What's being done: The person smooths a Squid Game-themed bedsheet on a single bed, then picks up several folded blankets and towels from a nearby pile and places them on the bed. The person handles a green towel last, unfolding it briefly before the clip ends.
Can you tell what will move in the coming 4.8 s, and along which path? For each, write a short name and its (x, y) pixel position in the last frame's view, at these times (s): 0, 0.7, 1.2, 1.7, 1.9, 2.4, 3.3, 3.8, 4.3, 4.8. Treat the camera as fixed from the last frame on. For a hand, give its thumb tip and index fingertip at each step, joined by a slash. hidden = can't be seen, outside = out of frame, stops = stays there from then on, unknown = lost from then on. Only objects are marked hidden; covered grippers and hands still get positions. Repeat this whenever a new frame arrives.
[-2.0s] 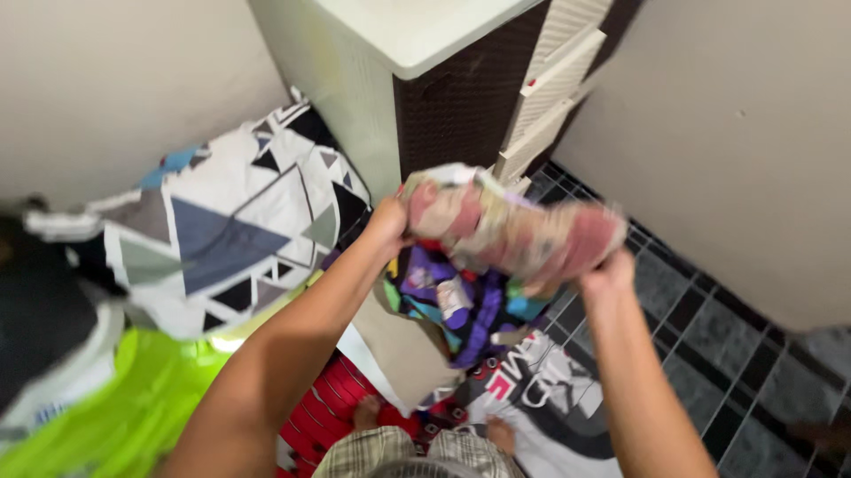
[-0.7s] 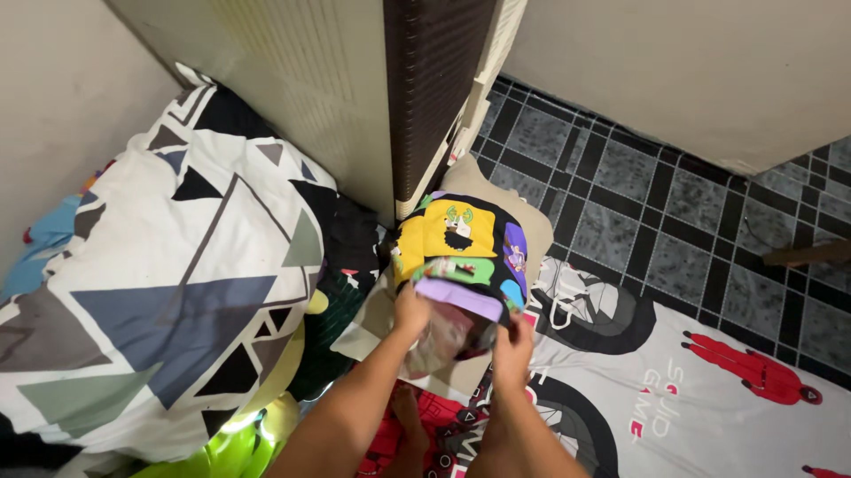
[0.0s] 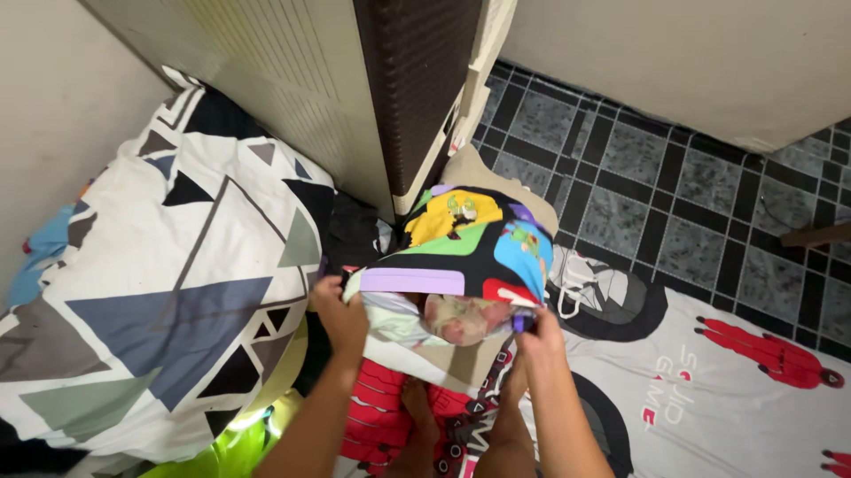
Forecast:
pillow in colorful cartoon pillowcase: (459, 263) (474, 254) (494, 245) (484, 251) (489, 243) (480, 257) (446, 269) (325, 297) (325, 297) hidden
white pillow with triangle pattern: (179, 285) (179, 285) (179, 285) (179, 285) (179, 285) (179, 285) (179, 285) (174, 278) (319, 319) (465, 242)
left hand: (354, 292)/(339, 283) (456, 302)/(461, 295) (454, 339)/(440, 329) (426, 302)/(419, 295) (436, 299)/(426, 292) (430, 281)/(447, 277) (374, 291)/(369, 288) (115, 253)/(42, 262) (222, 383)/(230, 336) (395, 235)/(391, 232)
right hand: (530, 290)/(520, 292) (496, 313)/(478, 313) (559, 283)/(547, 279) (568, 317)/(569, 319) (502, 301)/(521, 286) (548, 264)/(543, 270) (453, 297)/(457, 262) (294, 253)/(296, 248) (400, 279)/(377, 281) (569, 214)/(590, 223)

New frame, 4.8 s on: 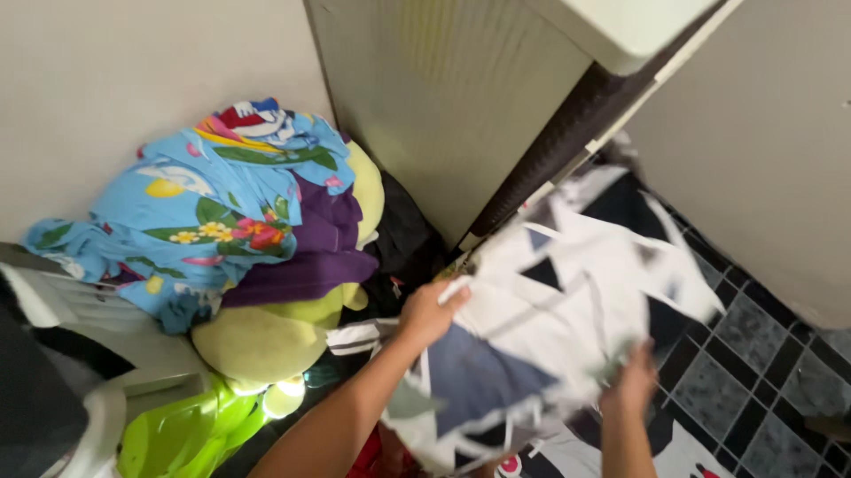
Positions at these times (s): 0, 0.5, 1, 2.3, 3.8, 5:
white pillow with triangle pattern: (532, 325) (490, 310) (430, 413) stops
blue floral cloth: (206, 206) (208, 198) (279, 220) (518, 271) (566, 240) hidden
purple blanket: (312, 246) (312, 246) (312, 246) (288, 234) (486, 303) (414, 293)
yellow-green plush toy: (286, 325) (286, 325) (286, 325) (286, 325) (295, 320) (610, 331)
left hand: (467, 292)/(459, 286) (195, 192)/(165, 168) (251, 253)/(199, 250) (310, 256)/(277, 220) (253, 382)/(211, 334) (458, 465)/(445, 359)
right hand: (641, 336)/(652, 350) (440, 295)/(478, 260) (329, 231)/(313, 246) (505, 313)/(538, 295) (473, 324)/(510, 272) outside

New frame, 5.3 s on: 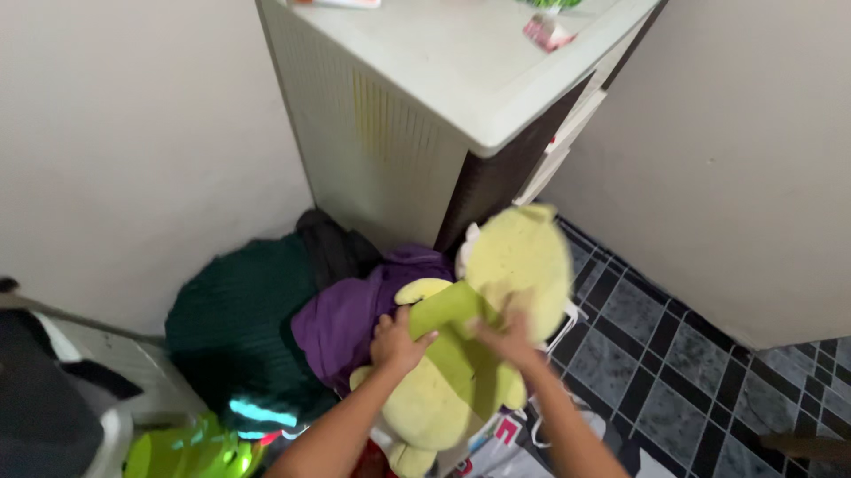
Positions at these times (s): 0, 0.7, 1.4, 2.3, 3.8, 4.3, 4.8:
yellow-green plush toy: (472, 325) (452, 316) (455, 295) (455, 295) (455, 295) hidden hidden
dark green ribbed towel: (246, 325) (233, 320) (226, 317) (145, 267) hidden outside outside
left hand: (437, 334)/(406, 304) (283, 331)/(278, 329) (216, 328)/(214, 333) (170, 223)/(190, 242) outside outside outside
right hand: (470, 324)/(512, 293) (434, 335)/(446, 289) (280, 361)/(280, 343) (240, 326)/(259, 284) outside outside outside

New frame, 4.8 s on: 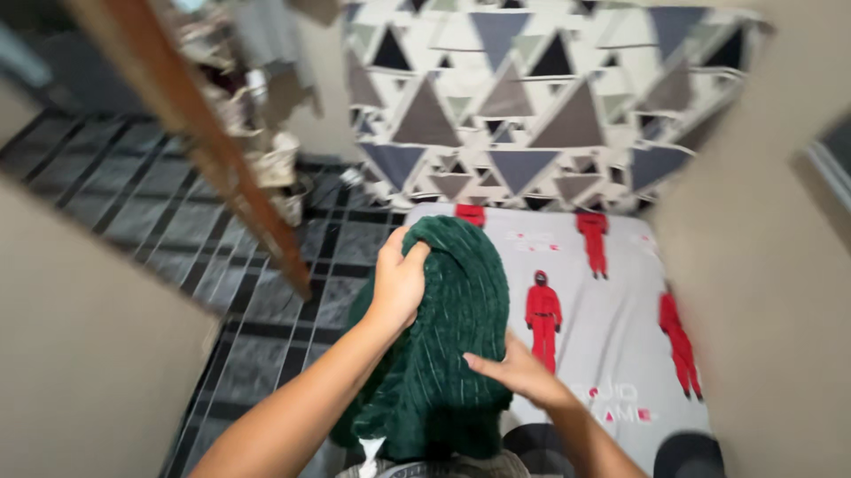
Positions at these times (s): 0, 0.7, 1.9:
dark green ribbed towel: (432, 339) (539, 360) (552, 381)
left hand: (428, 241)/(433, 234) (459, 267)/(464, 250) (529, 162)/(536, 161)
right hand: (466, 362)/(480, 318) (747, 282)/(742, 253) (648, 441)/(652, 406)

